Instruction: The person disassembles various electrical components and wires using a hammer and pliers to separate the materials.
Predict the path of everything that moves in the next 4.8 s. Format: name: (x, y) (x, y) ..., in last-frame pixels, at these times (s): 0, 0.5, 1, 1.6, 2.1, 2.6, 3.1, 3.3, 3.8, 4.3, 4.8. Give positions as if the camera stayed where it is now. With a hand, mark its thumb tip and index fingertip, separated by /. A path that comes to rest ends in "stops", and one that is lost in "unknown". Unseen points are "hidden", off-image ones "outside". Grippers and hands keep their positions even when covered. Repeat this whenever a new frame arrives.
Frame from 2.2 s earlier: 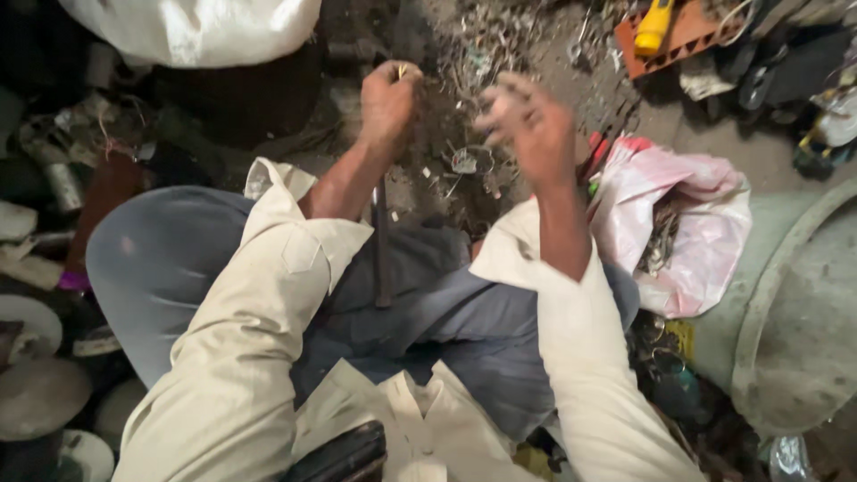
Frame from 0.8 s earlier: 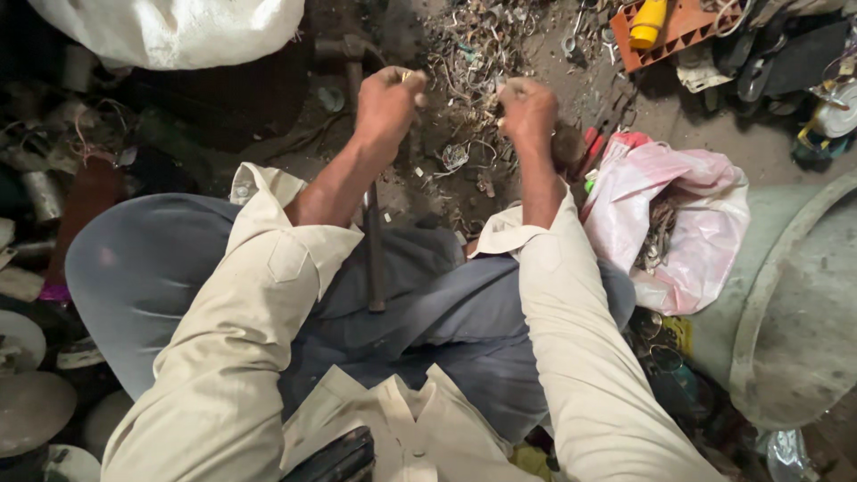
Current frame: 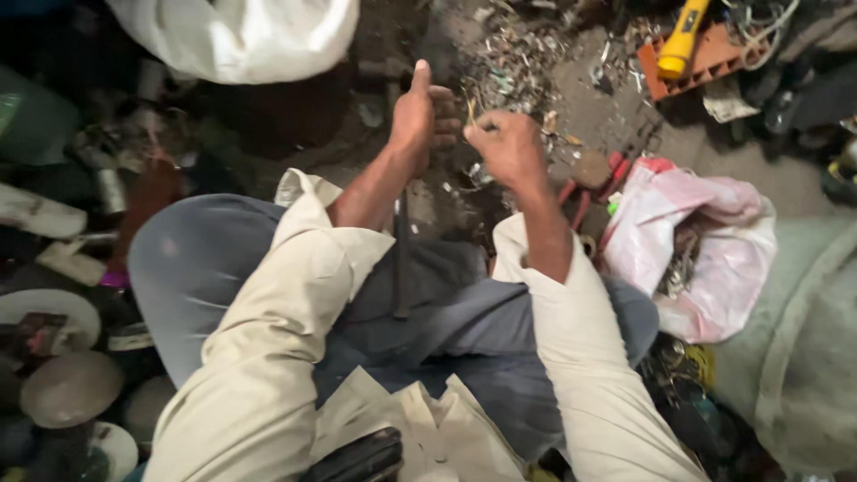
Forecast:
left hand: (424, 67)/(456, 97) (426, 70)/(459, 90) (477, 113)/(476, 135) (472, 116)/(477, 133) (475, 116)/(471, 129) (460, 97)/(465, 125) (455, 95)/(465, 126) (452, 94)/(463, 125) (430, 74)/(476, 109) (427, 70)/(477, 108) (461, 89)/(473, 116)

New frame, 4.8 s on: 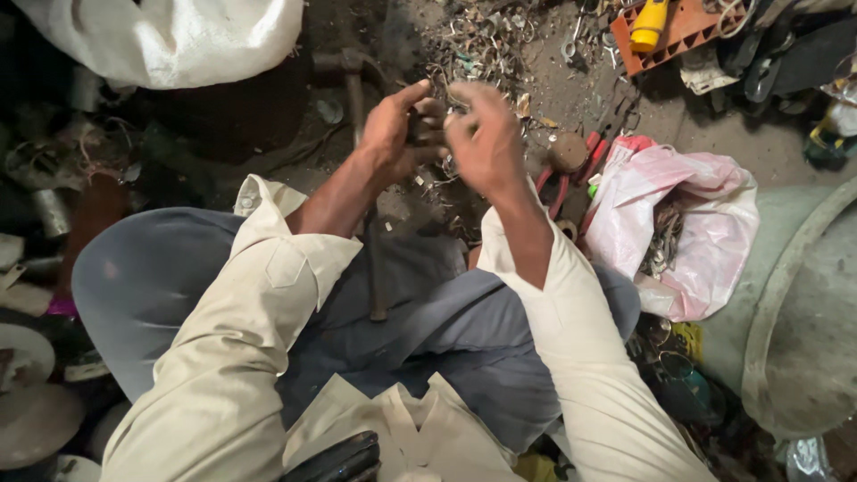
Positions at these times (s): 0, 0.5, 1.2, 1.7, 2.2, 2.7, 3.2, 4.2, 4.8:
left hand: (422, 81)/(438, 109) (423, 81)/(433, 105) (412, 72)/(419, 92) (408, 64)/(411, 74) (397, 56)/(398, 76) (404, 61)/(402, 78) (408, 64)/(404, 76) (417, 70)/(413, 79) (459, 145)/(461, 138)
right hand: (464, 116)/(460, 90) (565, 58)/(567, 36) (495, 23)/(490, 1) (498, 167)/(502, 150) (495, 167)/(499, 150) (470, 169)/(470, 145) (454, 178)/(458, 142) (505, 164)/(506, 157) (480, 146)/(477, 126)

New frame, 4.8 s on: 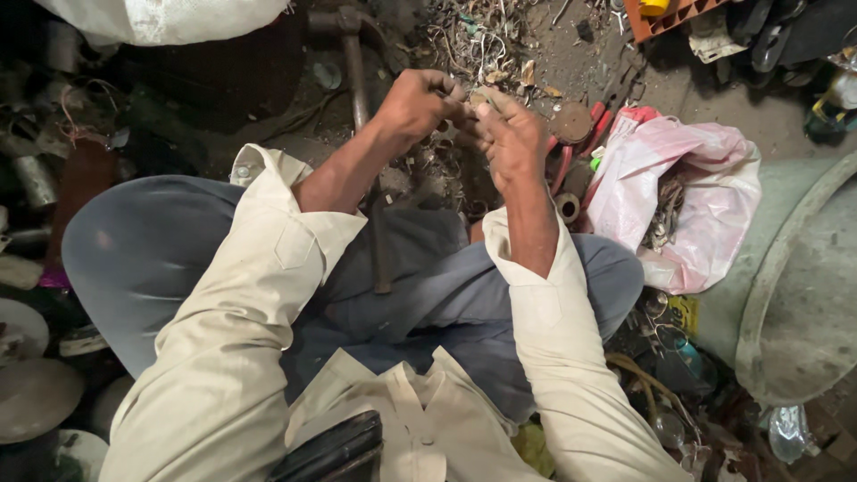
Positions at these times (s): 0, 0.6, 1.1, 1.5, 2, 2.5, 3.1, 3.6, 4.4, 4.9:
left hand: (460, 109)/(462, 102) (455, 96)/(457, 93) (455, 91)/(454, 84) (454, 88)/(453, 83) (434, 67)/(437, 70) (423, 57)/(428, 61) (410, 59)/(417, 56) (412, 43)/(417, 39) (409, 43)/(416, 39) (418, 42)/(431, 60)
right hand: (481, 110)/(478, 90) (490, 112)/(525, 83) (578, 113)/(575, 108) (578, 109)/(580, 99) (489, 83)/(486, 78) outside (504, 111)/(502, 82) (484, 99)/(496, 81) (470, 126)/(471, 113) (516, 96)/(511, 82)

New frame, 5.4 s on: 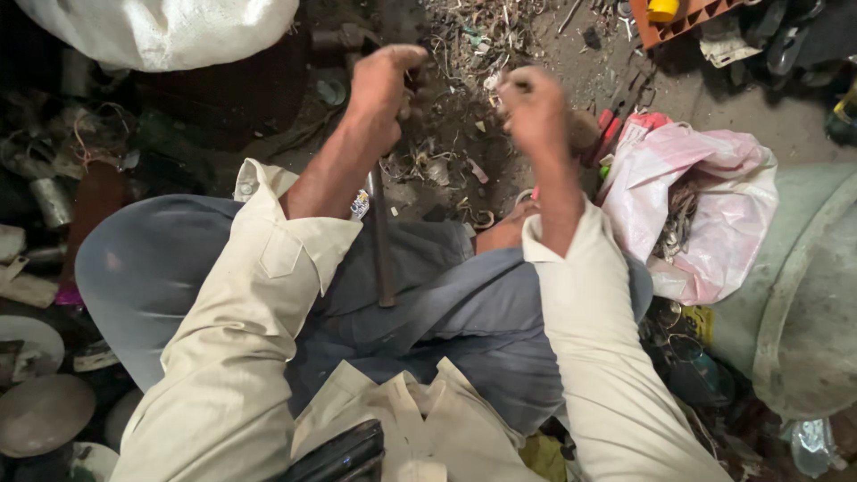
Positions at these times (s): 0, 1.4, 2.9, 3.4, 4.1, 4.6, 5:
small tan scrap fragment: (530, 76) (530, 76) (530, 76) (530, 76) (522, 88) stops
left hand: (416, 56)/(426, 56) (421, 54)/(429, 63) (426, 64)/(436, 75) (426, 61)/(433, 62) (424, 63)/(432, 63) (428, 63)/(434, 67) (421, 70)/(429, 75)
right hand: (509, 89)/(507, 83) (571, 94)/(573, 82) (553, 92)/(546, 83) (509, 135)/(510, 133) (498, 121)/(515, 119) (547, 96)/(551, 88) (610, 96)/(598, 89)

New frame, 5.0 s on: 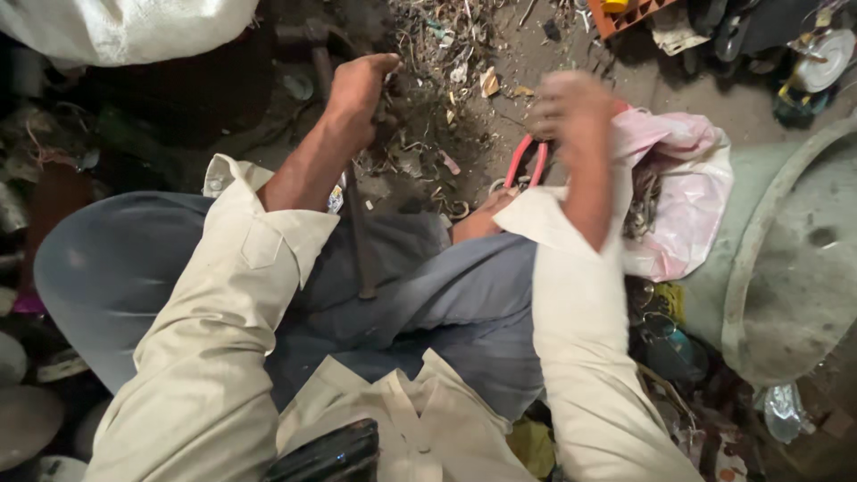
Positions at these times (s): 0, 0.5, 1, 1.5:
left hand: (395, 63)/(403, 67) (435, 148)/(435, 159) (428, 113)/(432, 127) (427, 111)/(429, 123)
right hand: (581, 85)/(569, 79) (464, 94)/(468, 94) (495, 82)/(495, 69) (550, 102)/(547, 97)

